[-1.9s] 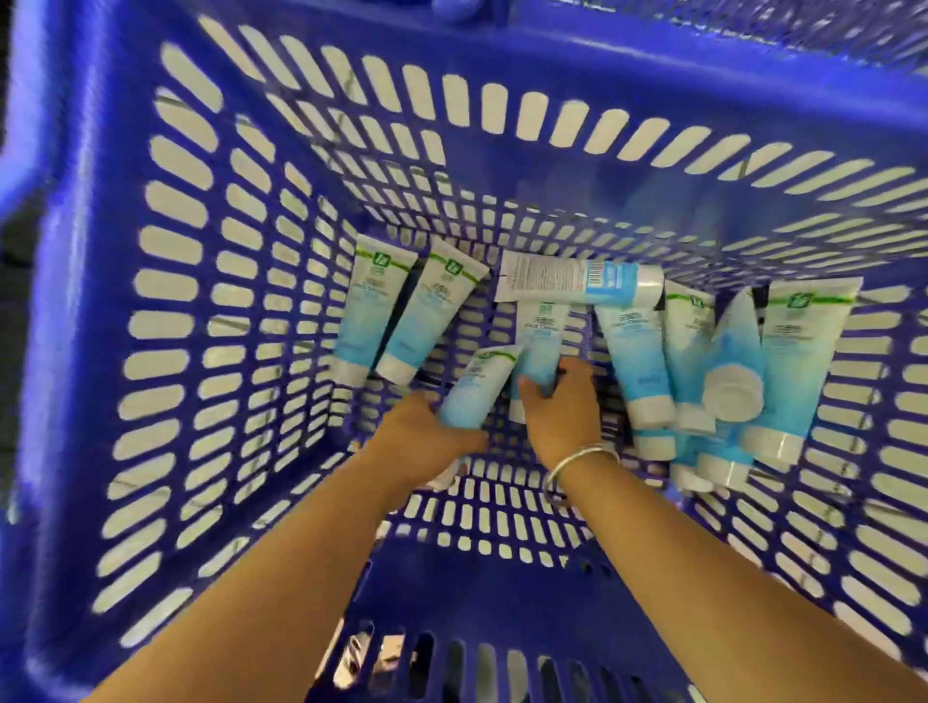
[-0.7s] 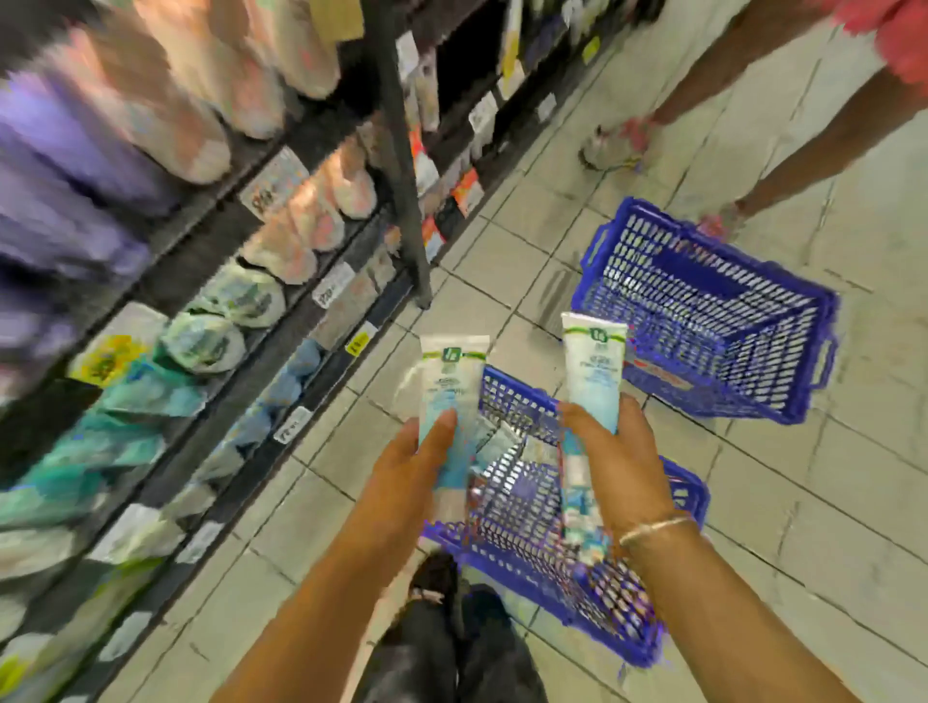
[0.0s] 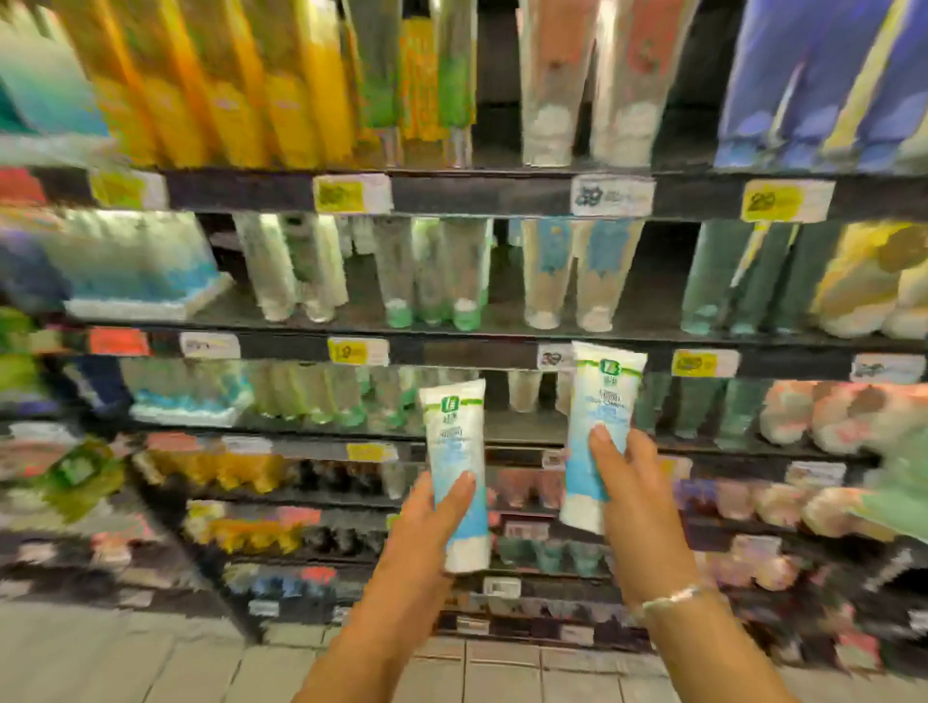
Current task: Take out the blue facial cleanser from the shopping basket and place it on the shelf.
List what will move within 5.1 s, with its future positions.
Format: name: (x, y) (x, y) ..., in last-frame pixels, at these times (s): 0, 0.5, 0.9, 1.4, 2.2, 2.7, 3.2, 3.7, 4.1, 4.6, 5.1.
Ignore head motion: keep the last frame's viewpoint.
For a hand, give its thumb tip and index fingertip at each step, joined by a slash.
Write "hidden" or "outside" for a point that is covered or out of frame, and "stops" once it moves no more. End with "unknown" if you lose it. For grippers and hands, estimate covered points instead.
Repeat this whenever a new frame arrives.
blue and white cleanser tube: (458, 471) outside outside outside outside outside outside outside outside outside hidden
blue and white cleanser tube: (599, 435) (105, 348) (15, 209) outside outside outside outside outside outside outside hidden
left hand: (471, 483)/(476, 467) outside outside outside outside outside outside outside outside (50, 230)/(29, 218) (311, 576)/(311, 577)
right hand: (594, 428)/(583, 427) (95, 345)/(106, 342) outside/(7, 201) outside outside/(6, 78) outside outside outside/(38, 38) (1, 71)/(46, 74) (87, 198)/(70, 201) (384, 640)/(362, 651)

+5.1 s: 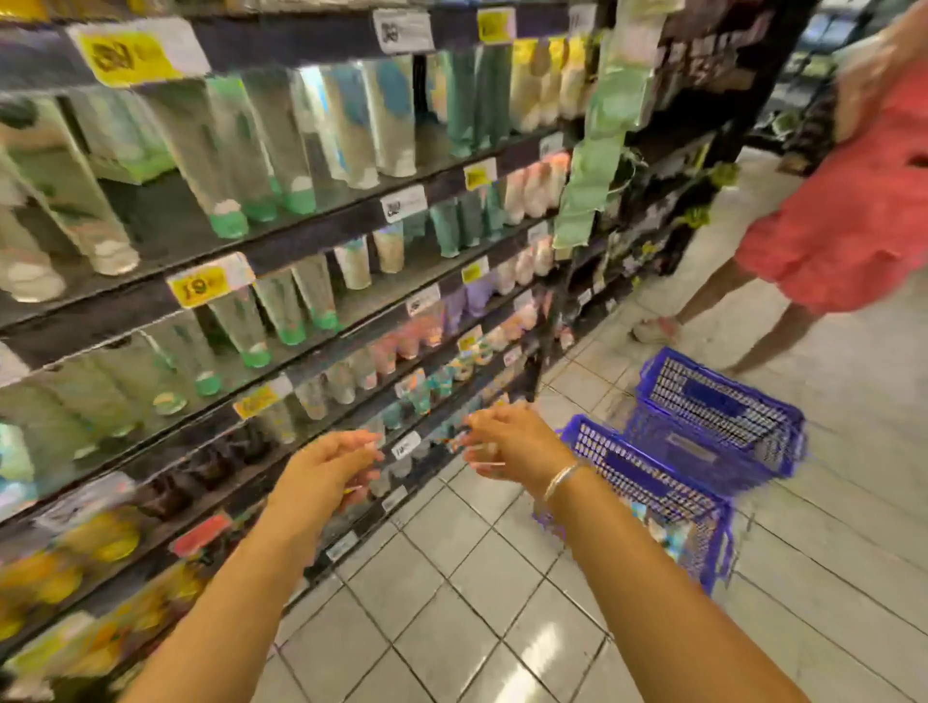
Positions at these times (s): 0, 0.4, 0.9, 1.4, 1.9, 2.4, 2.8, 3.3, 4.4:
blue and white cleanser tube: hidden (579, 491) (579, 491) (579, 491) (579, 493) (578, 500) (585, 471) (586, 350) (179, 395)
blue and white cleanser tube: hidden (640, 520) (640, 520) (640, 520) (634, 527) (619, 538) (631, 488) (641, 366) (349, 241)
left hand: (374, 446)/(380, 441) (563, 452)/(569, 451) (611, 423)/(614, 425) (576, 478)/(581, 473) (568, 505)/(563, 497) (584, 511)/(569, 505) (589, 483)/(586, 478) (590, 350)/(591, 358) (180, 399)/(185, 388)
right hand: (465, 420)/(466, 428) (672, 498)/(674, 495) (691, 484)/(690, 477) (639, 524)/(635, 518) (628, 539)/(645, 527) (606, 536)/(612, 547) (619, 490)/(622, 492) (635, 371)/(631, 368) (335, 245)/(313, 246)

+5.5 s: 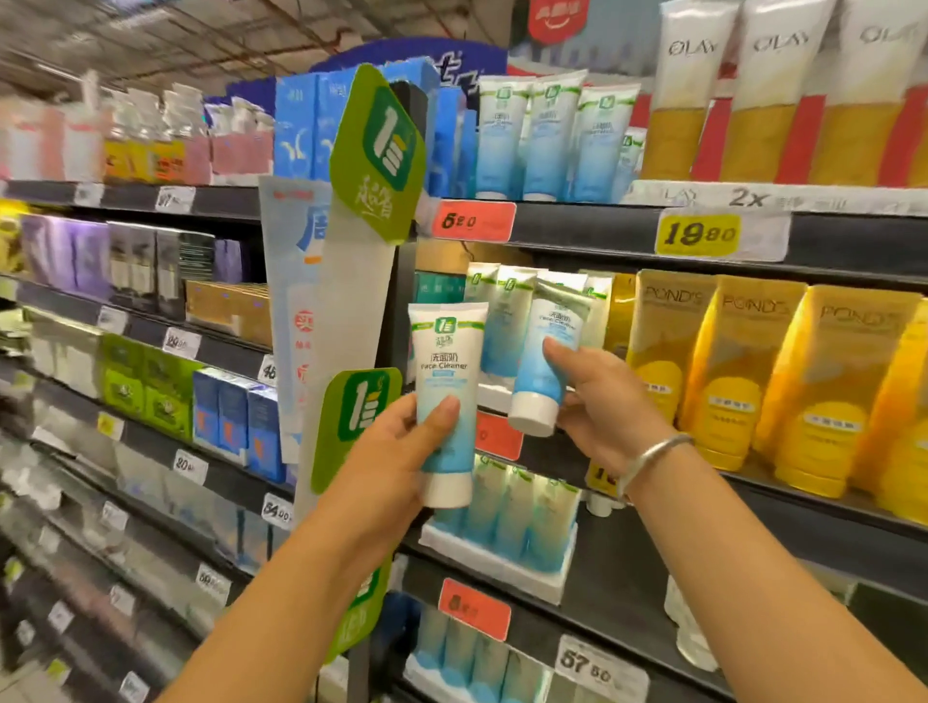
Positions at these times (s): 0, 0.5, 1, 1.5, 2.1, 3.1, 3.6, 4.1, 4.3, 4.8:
blue and white cleanser tube: (447, 403) (453, 347) (437, 345) (500, 323) (557, 312) (576, 332) (545, 356) hidden hidden hidden
blue and white cleanser tube: (548, 355) (577, 327) (564, 335) (567, 331) (570, 325) (570, 325) (570, 325) hidden hidden hidden
left hand: (458, 406)/(473, 397) (465, 353)/(487, 342) (455, 356)/(471, 341) (517, 320)/(527, 314) (566, 328)/(564, 307) (491, 388)/(492, 378) outside unknown
right hand: (537, 341)/(523, 343) (547, 312)/(565, 303) (524, 340)/(550, 323) (533, 343)/(534, 337) (540, 347)/(565, 325) (561, 371)/(601, 361) (652, 667)/(668, 661) unknown

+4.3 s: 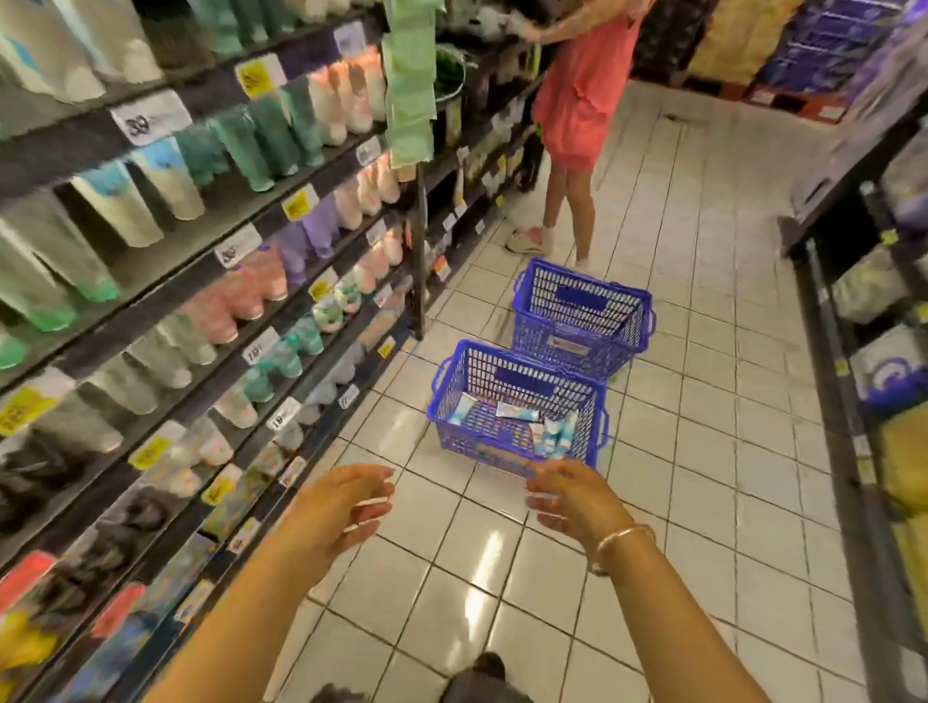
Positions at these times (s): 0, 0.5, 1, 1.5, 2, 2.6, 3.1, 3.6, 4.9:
blue and white cleanser tube: (463, 409) (463, 409) (463, 409) (463, 409) (465, 407) (471, 419) (479, 365) (406, 265) hidden
blue and white cleanser tube: (551, 432) (551, 432) (551, 432) (551, 432) (557, 427) (533, 415) (512, 363) (443, 257) hidden
left hand: (381, 474)/(393, 471) (476, 393)/(483, 398) (476, 350)/(479, 349) (460, 416)/(456, 421) (463, 424)/(452, 418) (478, 426)/(465, 423) (481, 369)/(482, 370) (412, 264)/(407, 274) unknown
right hand: (531, 476)/(532, 476) (602, 431)/(600, 428) (556, 385)/(554, 378) (552, 421)/(560, 427) (549, 430)/(557, 437) (536, 412)/(528, 421) (515, 365)/(514, 368) (455, 247)/(437, 250) unknown

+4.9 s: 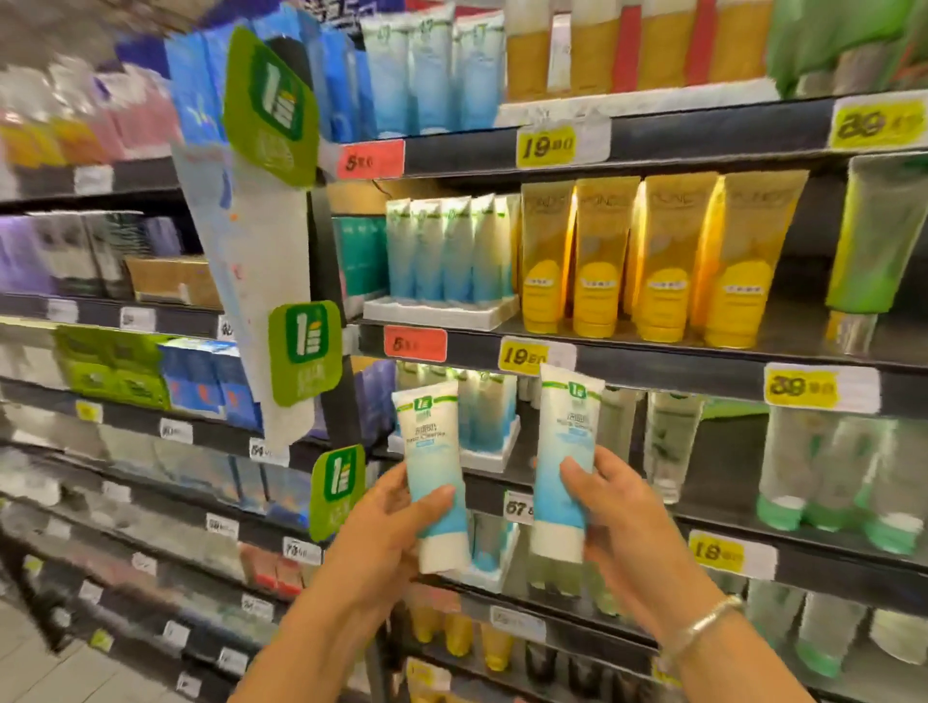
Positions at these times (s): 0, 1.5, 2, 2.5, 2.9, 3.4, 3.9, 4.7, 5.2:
blue and white cleanser tube: (434, 474) (348, 350) (392, 280) (414, 229) (409, 234) (409, 246) (391, 254) hidden hidden
blue and white cleanser tube: (564, 461) (389, 242) (390, 241) (390, 241) (390, 241) (390, 241) (390, 241) hidden hidden
left hand: (465, 509)/(456, 469) (376, 377)/(356, 335) (413, 301)/(398, 271) (427, 258)/(412, 225) (415, 270)/(397, 240) (419, 285)/(399, 259) (454, 378)/(453, 372) outside unknown
right hand: (561, 468)/(541, 442) (368, 270)/(400, 247) (410, 245)/(404, 254) (412, 226)/(427, 209) (402, 238)/(422, 224) (406, 259)/(423, 250) (500, 389)/(499, 391) unknown

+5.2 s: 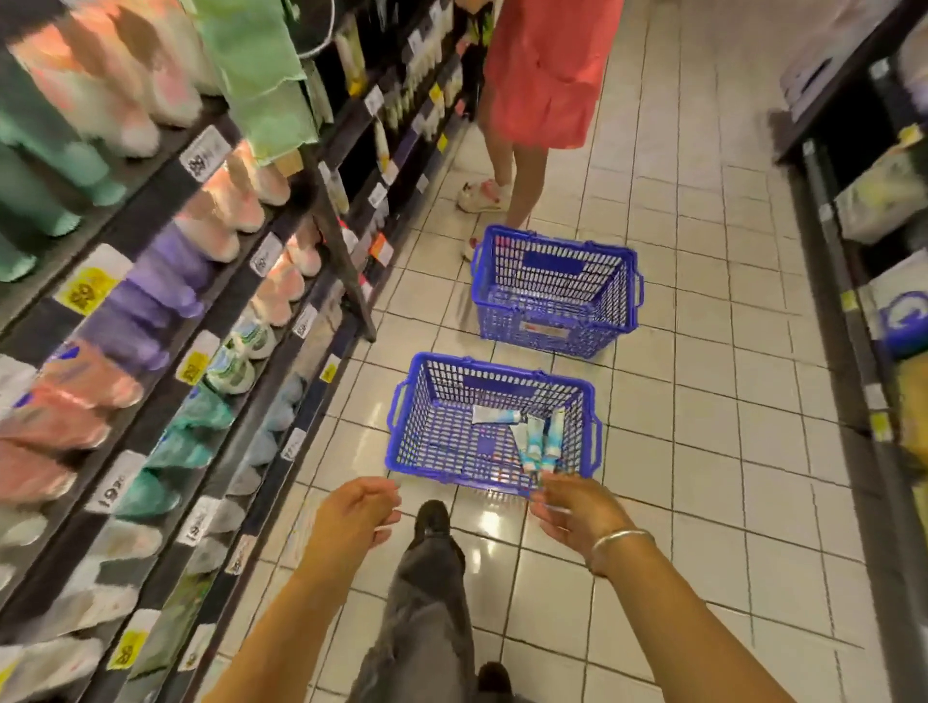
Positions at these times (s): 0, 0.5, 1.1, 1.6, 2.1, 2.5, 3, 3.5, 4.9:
blue and white cleanser tube: (496, 416) (496, 416) (496, 416) (495, 415) (480, 427) (449, 374) (349, 282) outside hidden
blue and white cleanser tube: (535, 436) (535, 436) (535, 436) (531, 434) (533, 440) (507, 379) (423, 276) (108, 313) hidden
left hand: (391, 492)/(402, 487) (436, 375)/(437, 374) (474, 431)/(476, 430) (506, 412)/(509, 418) (485, 424)/(486, 431) (455, 381)/(452, 377) (367, 284)/(373, 286) outside/(9, 459) unknown
right hand: (541, 479)/(538, 476) (529, 404)/(526, 397) (527, 439)/(535, 431) (519, 438)/(523, 441) (519, 438)/(525, 441) (490, 387)/(498, 383) (405, 293)/(411, 290) (90, 366)/(93, 346) unknown

